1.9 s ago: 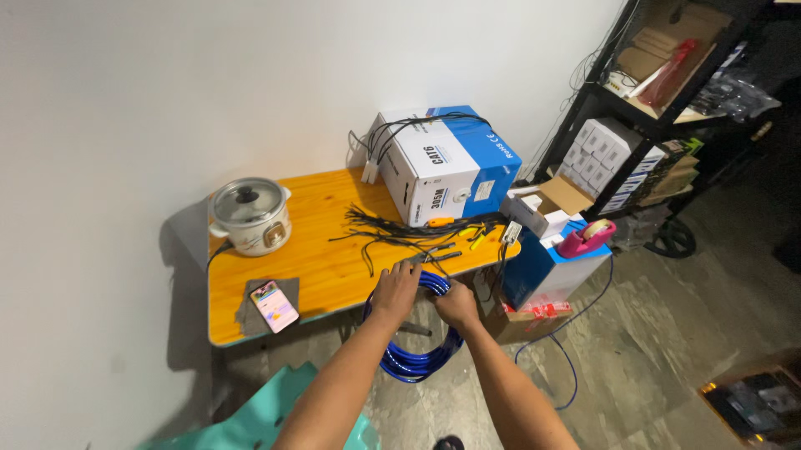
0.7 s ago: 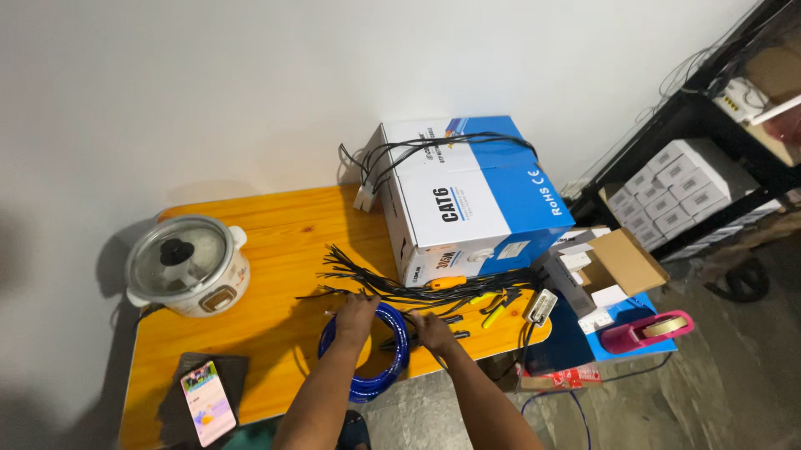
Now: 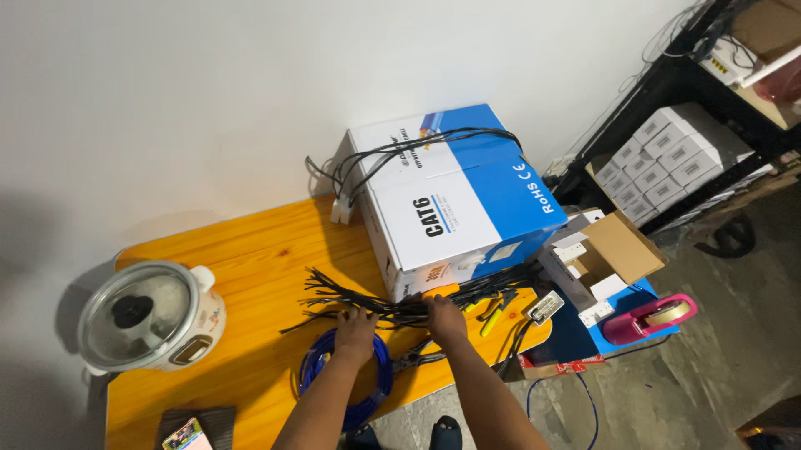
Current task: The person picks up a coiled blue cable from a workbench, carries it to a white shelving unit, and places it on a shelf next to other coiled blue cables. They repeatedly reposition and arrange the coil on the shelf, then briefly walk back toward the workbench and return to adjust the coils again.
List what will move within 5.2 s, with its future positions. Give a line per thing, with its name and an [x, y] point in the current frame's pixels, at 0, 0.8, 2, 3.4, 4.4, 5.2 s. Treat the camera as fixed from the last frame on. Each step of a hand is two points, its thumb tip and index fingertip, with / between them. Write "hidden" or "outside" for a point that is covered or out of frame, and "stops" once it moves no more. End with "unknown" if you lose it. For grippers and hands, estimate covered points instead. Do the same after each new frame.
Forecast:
white power outlet with black cord: [544, 307] [544, 307] [557, 276] [513, 164] [528, 196] [528, 196]
yellow and black pliers: [493, 309] [493, 309] [493, 309] hidden hidden [513, 299]
left hand: [366, 339]/[374, 312] [420, 317]/[423, 316] [437, 339]/[439, 332] [423, 204]/[400, 175] [451, 231]/[444, 215] [442, 356]/[447, 328]
right hand: [431, 307]/[425, 302] [498, 311]/[510, 306] [538, 281]/[531, 286] [476, 179]/[480, 167] [525, 228]/[527, 222] [490, 308]/[499, 289]

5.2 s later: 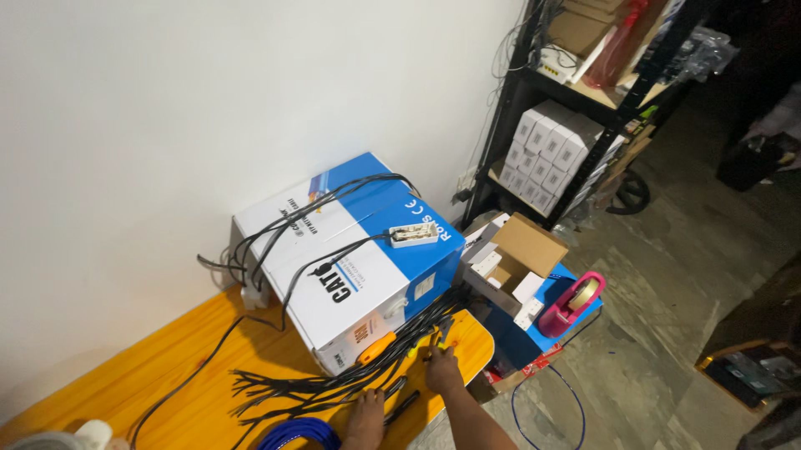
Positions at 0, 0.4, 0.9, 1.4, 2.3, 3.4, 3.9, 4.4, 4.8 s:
black crimping tool: [398, 399] [391, 389] [400, 375] [412, 356] [333, 299] [270, 286] [269, 294] [271, 301] [271, 301]
yellow and black pliers: [437, 340] [439, 340] [436, 353] [437, 340] [392, 285] [327, 279] stops
left hand: [387, 424]/[386, 389] [384, 424]/[372, 380] [402, 382]/[387, 340] [426, 369]/[418, 333] [350, 308]/[369, 296] [331, 314]/[311, 283] [326, 306]/[313, 284] [377, 373]/[381, 350] [376, 371]/[366, 346]
right hand: [422, 353]/[427, 329] [431, 360]/[438, 343] [426, 361]/[453, 352] [446, 340]/[449, 345] [403, 283]/[410, 291] [342, 266]/[342, 258] [339, 267]/[341, 262] [407, 321]/[409, 326] [419, 368]/[420, 365]

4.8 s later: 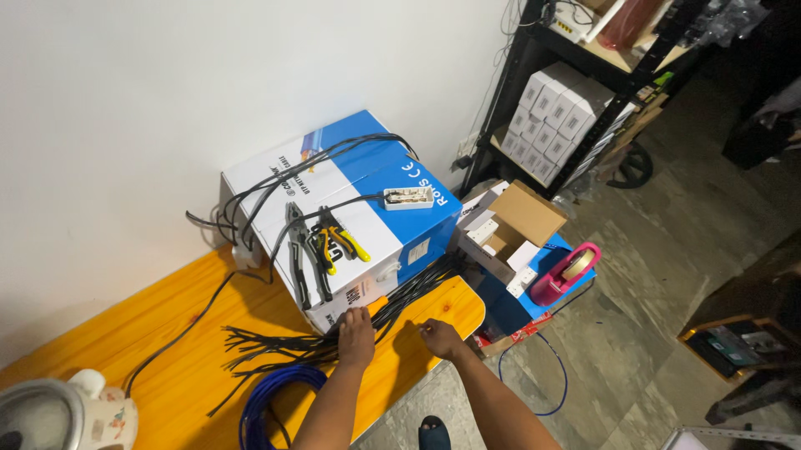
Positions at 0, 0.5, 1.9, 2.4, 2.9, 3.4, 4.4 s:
orange-handled screwdriver: [374, 307] [378, 309] [383, 233] [348, 222] [351, 226] [341, 226] [344, 230]
left hand: [375, 328]/[366, 306] [370, 319]/[367, 310] [332, 251]/[302, 233] [336, 251]/[307, 237] [339, 258]/[309, 240] [335, 256]/[315, 231] [331, 253]/[306, 234]
right hand: [416, 326]/[417, 324] [414, 329]/[417, 330] [382, 247]/[391, 234] [350, 230]/[358, 219] [353, 236]/[361, 220] [346, 241]/[348, 208] [403, 213]/[431, 189]

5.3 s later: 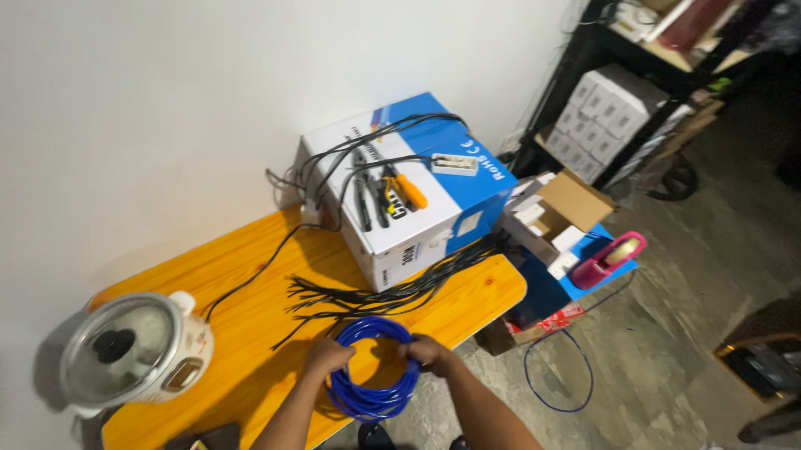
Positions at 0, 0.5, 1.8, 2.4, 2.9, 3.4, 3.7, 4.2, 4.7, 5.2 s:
coiled blue cable: [372, 368] [476, 303] [479, 275] [476, 274] [476, 274] hidden hidden hidden hidden hidden
left hand: [356, 347]/[347, 350] [453, 294]/[427, 296] [442, 309]/[457, 274] [502, 346]/[527, 322] outside outside unknown
right hand: [392, 350]/[388, 347] [497, 316]/[498, 315] [478, 315]/[495, 293] [511, 354]/[529, 327] outside outside outside unknown

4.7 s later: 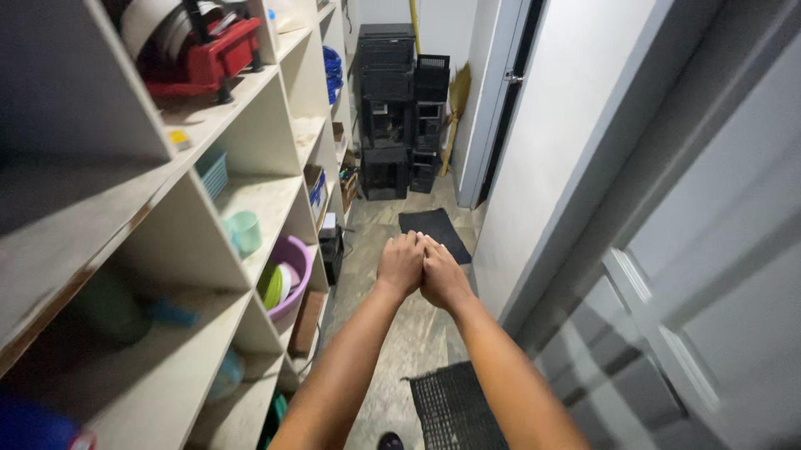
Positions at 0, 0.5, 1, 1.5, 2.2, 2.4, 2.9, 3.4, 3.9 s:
left hand: [418, 256]/[419, 239] [423, 182]/[427, 165] [432, 144]/[435, 131] [424, 115]/[419, 111] [400, 93]/[397, 84] [390, 85]/[386, 76] [357, 83]/[351, 77] [336, 81]/[325, 71] [327, 83]/[320, 75]
right hand: [423, 271]/[413, 246] [423, 197]/[421, 174] [434, 149]/[429, 137] [425, 118]/[425, 108] [402, 91]/[399, 84] [393, 83]/[389, 76] [365, 82]/[361, 82] [340, 73]/[331, 66] [337, 78]/[325, 70]

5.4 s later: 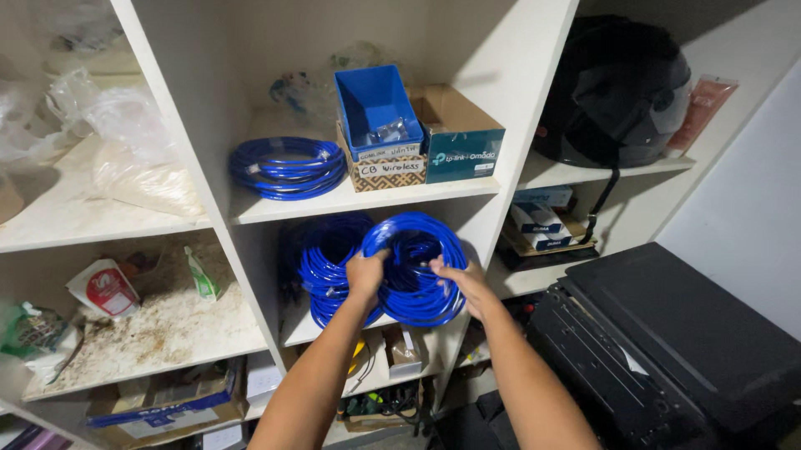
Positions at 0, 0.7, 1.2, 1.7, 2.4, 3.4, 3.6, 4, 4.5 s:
coiled blue cable: [414, 269] [412, 271] [409, 283] [381, 324] [211, 363] outside outside outside outside
left hand: [388, 250]/[385, 257] [391, 259]/[389, 245] [377, 268]/[362, 227] [364, 274]/[365, 298] [178, 359]/[159, 358] outside outside outside unknown
right hand: [437, 266]/[440, 260] [455, 288]/[435, 273] [466, 269]/[436, 257] [402, 266]/[397, 264] [230, 331]/[244, 334] outside outside outside outside

